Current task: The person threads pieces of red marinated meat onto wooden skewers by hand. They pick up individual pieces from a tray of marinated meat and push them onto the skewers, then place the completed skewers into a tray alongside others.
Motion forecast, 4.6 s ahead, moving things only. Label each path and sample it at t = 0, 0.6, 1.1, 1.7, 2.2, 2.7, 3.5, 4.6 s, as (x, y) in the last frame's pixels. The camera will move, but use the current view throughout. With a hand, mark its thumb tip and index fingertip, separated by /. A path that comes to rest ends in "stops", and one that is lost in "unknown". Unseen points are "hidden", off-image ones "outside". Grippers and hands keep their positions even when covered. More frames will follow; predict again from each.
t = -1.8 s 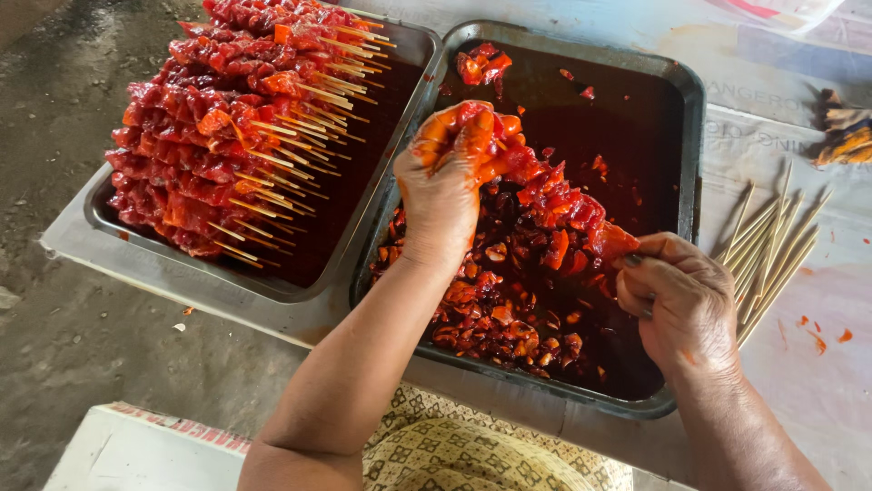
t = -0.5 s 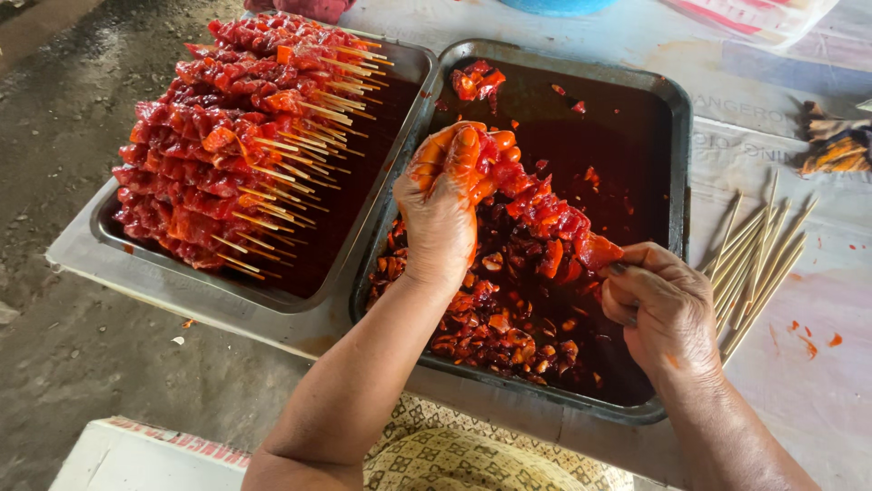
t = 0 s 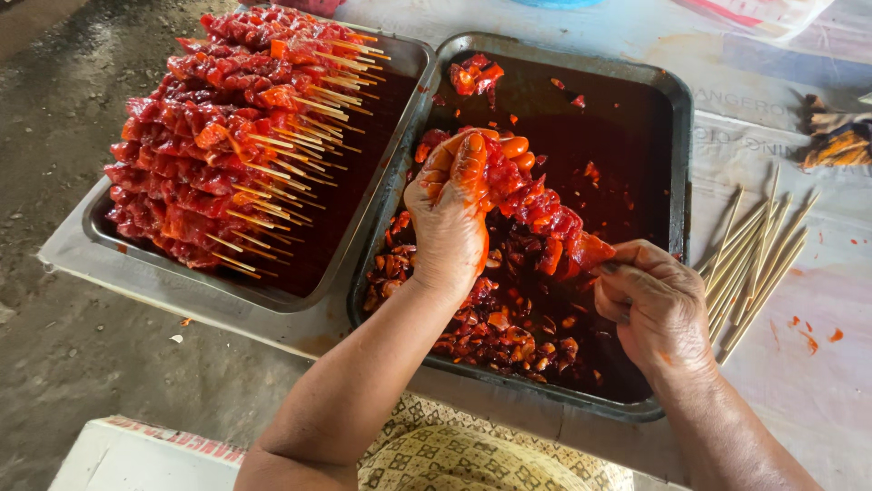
skewer full of red meat: (534, 205) (539, 192) (535, 185) (537, 175) (630, 184) (608, 136) (355, 63) (355, 63)
left hand: (474, 142)/(492, 137) (539, 178)/(548, 160) (540, 175)/(547, 157) (559, 199)/(557, 176) (556, 296)/(555, 290) (680, 390)/(678, 394) (653, 314)/(666, 288) (515, 258)/(521, 216)
right hand: (609, 267)/(601, 261) (606, 260)/(602, 255) (596, 269)/(586, 264) (591, 262)/(588, 257) (684, 274)/(687, 262) (678, 224)/(674, 217) (501, 163)/(493, 130) (858, 371)/outside

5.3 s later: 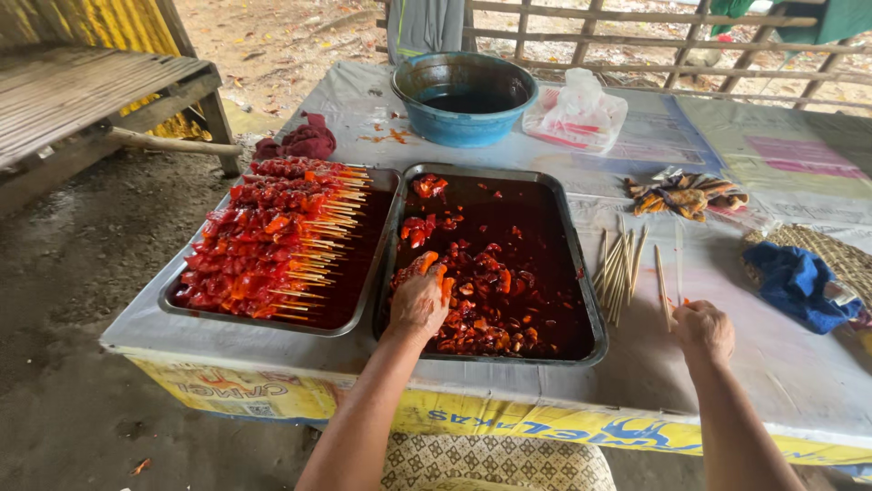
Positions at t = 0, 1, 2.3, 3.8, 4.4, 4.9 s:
wooden skewer: (679, 284) (681, 249) (603, 132) (483, 207) stops
piece of red marinated meat: hidden hidden (402, 205) (411, 172) (435, 180) (440, 178)
left hand: (444, 288)/(434, 281) (423, 295)/(407, 282) (388, 201)/(382, 192) (409, 165)/(407, 160) (427, 158)/(429, 155) (434, 164)/(439, 161)
right hand: (681, 311)/(684, 310) (682, 292)/(685, 291) (610, 185)/(609, 180) (533, 239)/(523, 238) stops

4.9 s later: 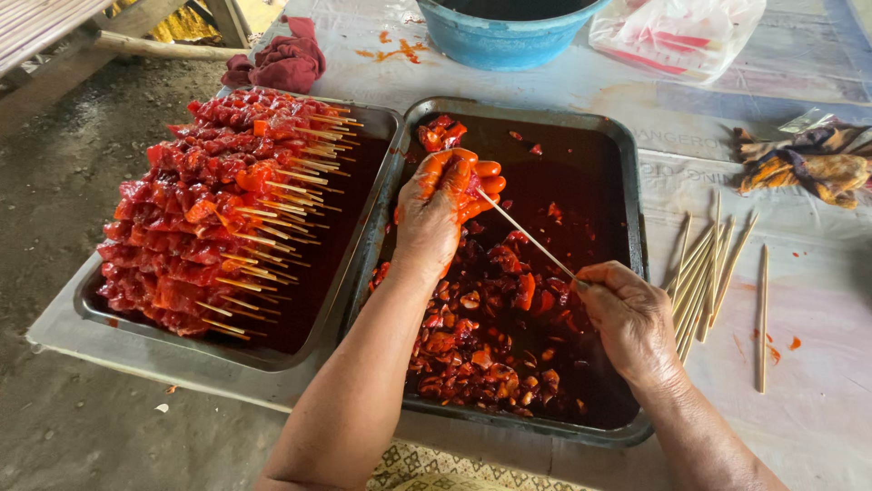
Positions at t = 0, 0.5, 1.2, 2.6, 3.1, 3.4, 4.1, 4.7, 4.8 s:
wooden skewer: (527, 235) (526, 234) (548, 203) (613, 186) (525, 238) stops
piece of red marinated meat: (469, 184) (471, 181) (578, 255) (627, 220) (558, 271) (557, 270) stops
piece of red marinated meat: hidden hidden hidden (440, 164) (432, 166) (445, 179) (452, 181) (473, 190) (477, 188)
left hand: (460, 165)/(472, 158) (458, 161)/(475, 166) (586, 237)/(593, 247) (439, 175)/(440, 166) (435, 166)/(431, 158) (437, 158)/(440, 159) (452, 158)/(457, 156) (470, 164)/(478, 164) (469, 164)/(483, 170)
right hand: (590, 286)/(575, 286) (587, 288)/(573, 284) (601, 279)/(594, 270) (648, 252)/(645, 245) (585, 286)/(576, 283) (582, 285)/(572, 286) (577, 284)/(567, 288) stops

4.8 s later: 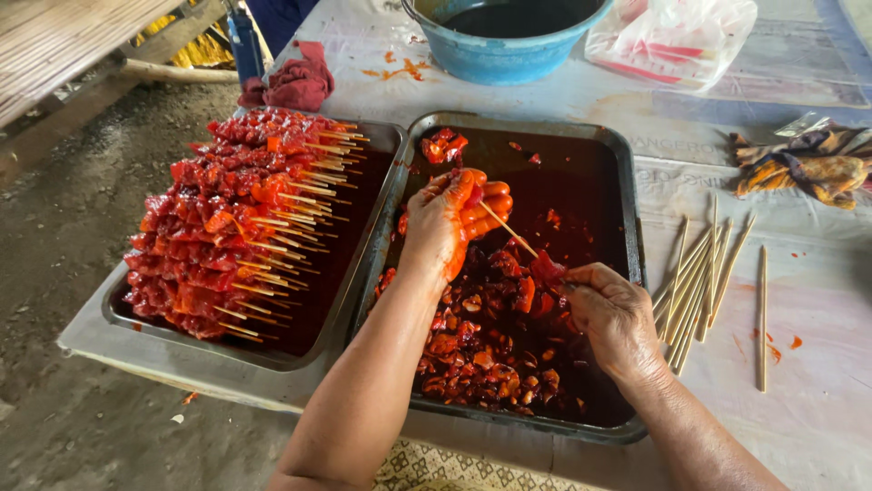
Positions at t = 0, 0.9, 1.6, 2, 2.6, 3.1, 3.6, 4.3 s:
wooden skewer: (520, 240) (522, 206) (627, 156) (629, 153) (549, 201) (507, 235) stops
piece of red marinated meat: (548, 270) (557, 263) (639, 203) (639, 199) (579, 235) (540, 261) stops
piece of red marinated meat: (473, 195) (553, 243) (631, 174) (634, 169) (560, 212) (518, 243) stops
piece of red marinated meat: hidden hidden hidden (439, 211) (427, 180) (439, 185) (452, 191) (462, 199)
left hand: (465, 172)/(479, 178) (544, 215)/(558, 221) (439, 208)/(435, 206) (428, 217)/(434, 213) (422, 163)/(427, 162) (423, 161)/(430, 160) (447, 170)/(451, 162) (454, 173)/(462, 164)
right hand: (570, 286)/(561, 285) (575, 276)/(568, 273) (656, 241)/(652, 239) (656, 236)/(651, 233) (607, 258)/(597, 261) (569, 276)/(566, 281) (575, 278)/(572, 280) (570, 282)/(563, 290)

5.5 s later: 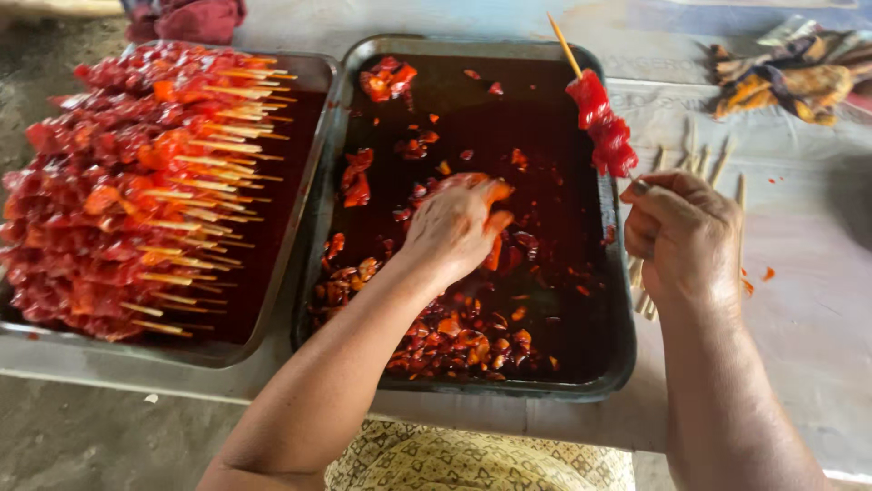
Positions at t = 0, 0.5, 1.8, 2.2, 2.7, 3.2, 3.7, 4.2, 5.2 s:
wooden skewer: (591, 100) (608, 89) (530, 173) (529, 173) (510, 198) (501, 200) (504, 192) (496, 201) (487, 194)
piece of red marinated meat: (614, 157) (632, 146) (566, 202) (568, 205) (553, 224) (540, 227) (545, 223) (534, 231) (525, 227)
piece of red marinated meat: (605, 131) (623, 121) (546, 186) (549, 187) (530, 209) (518, 210) (525, 205) (514, 214) (508, 209)
piece of red marinated meat: (589, 97) (607, 85) (522, 168) (522, 167) (501, 194) (491, 195) (497, 188) (487, 196) (481, 190)
piece of red marinated meat: hidden (523, 224) (452, 190) (443, 166) (433, 151) (429, 154) (418, 137) (423, 147) (415, 140)
left hand: (506, 212)/(497, 189) (534, 245)/(549, 239) (458, 174)/(473, 156) (433, 135)/(451, 137) (415, 123)/(433, 116) (420, 126)/(436, 115) (399, 118)/(406, 97) (409, 125)/(414, 103) (397, 120)/(409, 106)
right hand: (643, 191)/(636, 191) (657, 179)/(652, 185) (596, 218)/(593, 220) (603, 223)/(593, 225) (589, 240)/(582, 242) (573, 239)/(566, 247) (577, 237)/(570, 246) (567, 244)/(560, 251) (556, 241)/(549, 251)

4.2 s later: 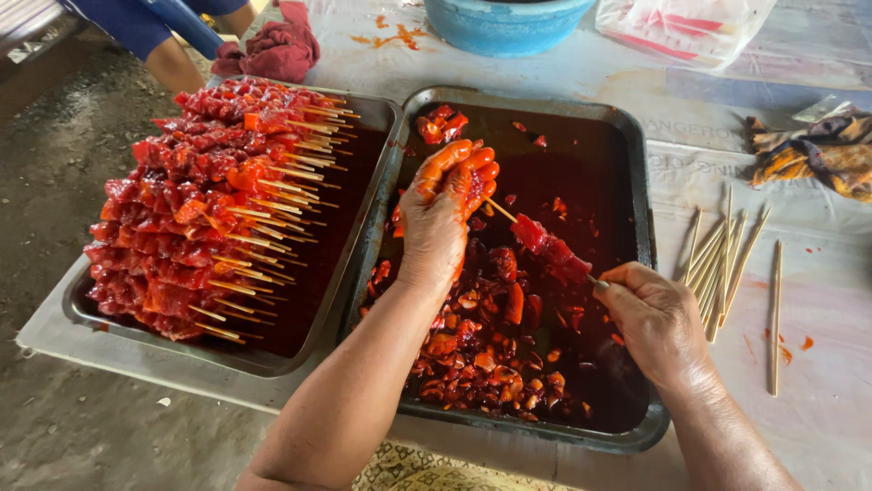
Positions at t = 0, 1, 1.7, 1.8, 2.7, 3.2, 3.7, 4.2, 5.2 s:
wooden skewer: (537, 237) (528, 230) (528, 226) (527, 225) (530, 229) (535, 230) (529, 233) (533, 216) (657, 145)
piece of red marinated meat: (572, 269) (563, 264) (560, 263) (561, 261) (563, 263) (570, 262) (563, 263) (566, 254) (673, 199)
piece of red marinated meat: (553, 251) (548, 246) (546, 244) (546, 243) (548, 246) (553, 244) (549, 246) (555, 237) (668, 175)
piece of red marinated meat: (529, 232) (522, 226) (523, 222) (525, 221) (523, 224) (528, 225) (525, 227) (542, 223) (657, 146)
piece of red marinated meat: (474, 184) (469, 177) (470, 167) (473, 169) (477, 180) (479, 182) (481, 184) (529, 207) (644, 117)
left hand: (464, 164)/(469, 145) (455, 159)/(466, 147) (444, 156)/(462, 144) (451, 156)/(467, 147) (470, 159)/(483, 160) (467, 160)/(485, 167) (470, 163)/(491, 173) (512, 186)/(527, 185) (518, 232)/(507, 232)
right hand: (604, 283)/(597, 290) (593, 280)/(586, 289) (591, 280)/(583, 289) (593, 280)/(583, 289) (591, 280)/(583, 286) (597, 278)/(592, 283) (593, 277)/(585, 281) (596, 271)/(589, 274) (695, 230)/(690, 235)

